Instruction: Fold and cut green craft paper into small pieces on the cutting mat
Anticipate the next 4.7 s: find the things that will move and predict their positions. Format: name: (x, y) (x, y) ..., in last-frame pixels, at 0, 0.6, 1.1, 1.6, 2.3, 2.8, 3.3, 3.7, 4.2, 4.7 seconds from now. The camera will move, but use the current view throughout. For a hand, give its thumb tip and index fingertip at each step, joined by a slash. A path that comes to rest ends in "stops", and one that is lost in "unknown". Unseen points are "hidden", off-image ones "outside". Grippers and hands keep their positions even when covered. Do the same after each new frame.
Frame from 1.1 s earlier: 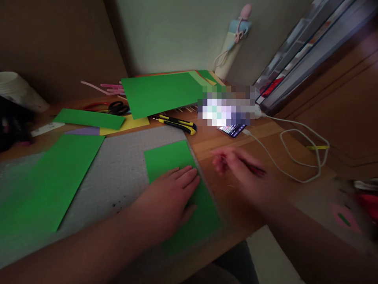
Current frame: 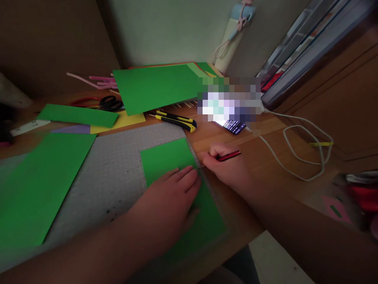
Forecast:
green paper sheet: (179, 196) (179, 196) (179, 196) (179, 196) (183, 194) (130, 214) (114, 212) (121, 198) (118, 198) (119, 195)
red and black pencil: (223, 159) (223, 158) (221, 158) (222, 158) (215, 153) (211, 150) stops
left hand: (198, 207)/(202, 184) (199, 206)/(202, 184) (199, 207)/(202, 185) (199, 209)/(202, 186) (161, 158)/(149, 153) outside (89, 239)/(87, 241) (100, 206)/(102, 195) (132, 247)/(146, 215) (131, 251)/(148, 217)
right hand: (204, 154)/(221, 164) (204, 154)/(219, 163) (204, 155)/(219, 163) (204, 154)/(219, 163) (222, 146)/(205, 136) (217, 177)/(204, 165) (147, 189)/(114, 190) (133, 183)/(123, 178) (134, 175)/(126, 175) (138, 173)/(128, 174)

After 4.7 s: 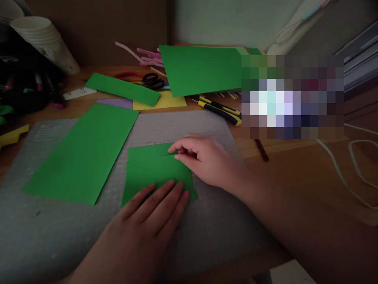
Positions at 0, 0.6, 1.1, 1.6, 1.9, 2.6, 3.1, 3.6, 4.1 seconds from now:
right hand: (180, 156)/(170, 154) (184, 154)/(173, 152) (190, 147)/(179, 148) (204, 153)/(181, 160) (204, 154)/(181, 158) (205, 152)/(181, 154) (206, 154)/(182, 158) stops

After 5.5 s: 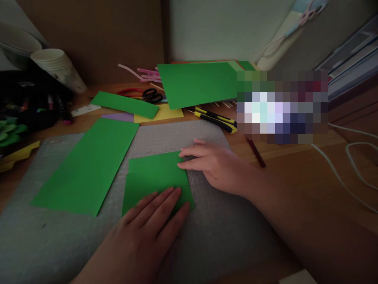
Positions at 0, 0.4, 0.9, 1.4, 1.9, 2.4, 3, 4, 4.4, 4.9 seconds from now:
left hand: (171, 235)/(188, 210) (175, 231)/(190, 208) (175, 232)/(189, 209) (175, 233)/(191, 209) (178, 231)/(194, 208) (178, 232)/(194, 208) (178, 232)/(193, 213) (183, 247)/(191, 219) (183, 241)/(187, 220) (132, 239)/(138, 231)
right hand: (202, 161)/(179, 167) (201, 161)/(180, 169) (205, 162)/(180, 166) (206, 163)/(180, 167) (206, 163)/(180, 167) (198, 165)/(181, 169) (191, 165)/(190, 176) (180, 184)/(184, 174) stops

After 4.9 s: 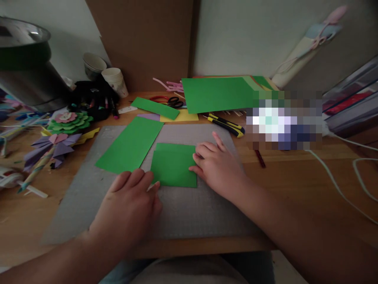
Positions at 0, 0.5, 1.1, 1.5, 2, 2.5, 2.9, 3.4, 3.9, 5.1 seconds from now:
left hand: (156, 193)/(158, 192) (158, 186)/(165, 175) (163, 187)/(173, 172) (160, 190)/(174, 172) (160, 189)/(173, 172) (160, 189)/(173, 172) (166, 200)/(178, 183) (177, 196)/(194, 190) stops
right hand: (191, 168)/(196, 163) (192, 168)/(195, 162) (186, 161)/(193, 155) (187, 156)/(195, 159) (188, 155)/(194, 161) (188, 156)/(194, 161) (188, 155)/(194, 160) stops

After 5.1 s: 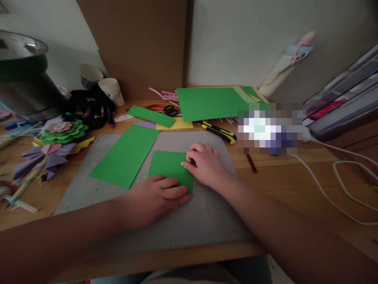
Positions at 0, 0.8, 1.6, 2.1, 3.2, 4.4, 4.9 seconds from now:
green paper sheet: (171, 172) (171, 171) (171, 173) (171, 173) (177, 206) (174, 207) (174, 215)
left hand: (175, 204)/(191, 198) (173, 203)/(188, 198) (118, 201)/(146, 197) (169, 197)/(176, 173) (167, 183)/(175, 172) (169, 184)/(181, 176) (170, 184)/(173, 187)
right hand: (184, 163)/(191, 164) (185, 163)/(186, 156) (185, 163)/(185, 155) (190, 156)/(186, 152) (181, 182)/(176, 181) (185, 180)/(185, 185) (183, 185)/(184, 190)

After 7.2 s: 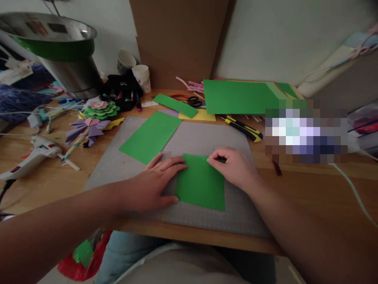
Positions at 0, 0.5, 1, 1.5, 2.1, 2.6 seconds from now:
left hand: (176, 199)/(190, 172) (195, 179)/(197, 162) (179, 178)/(185, 168) (182, 174)/(184, 157) (181, 175)/(183, 161) (173, 194)/(179, 187)

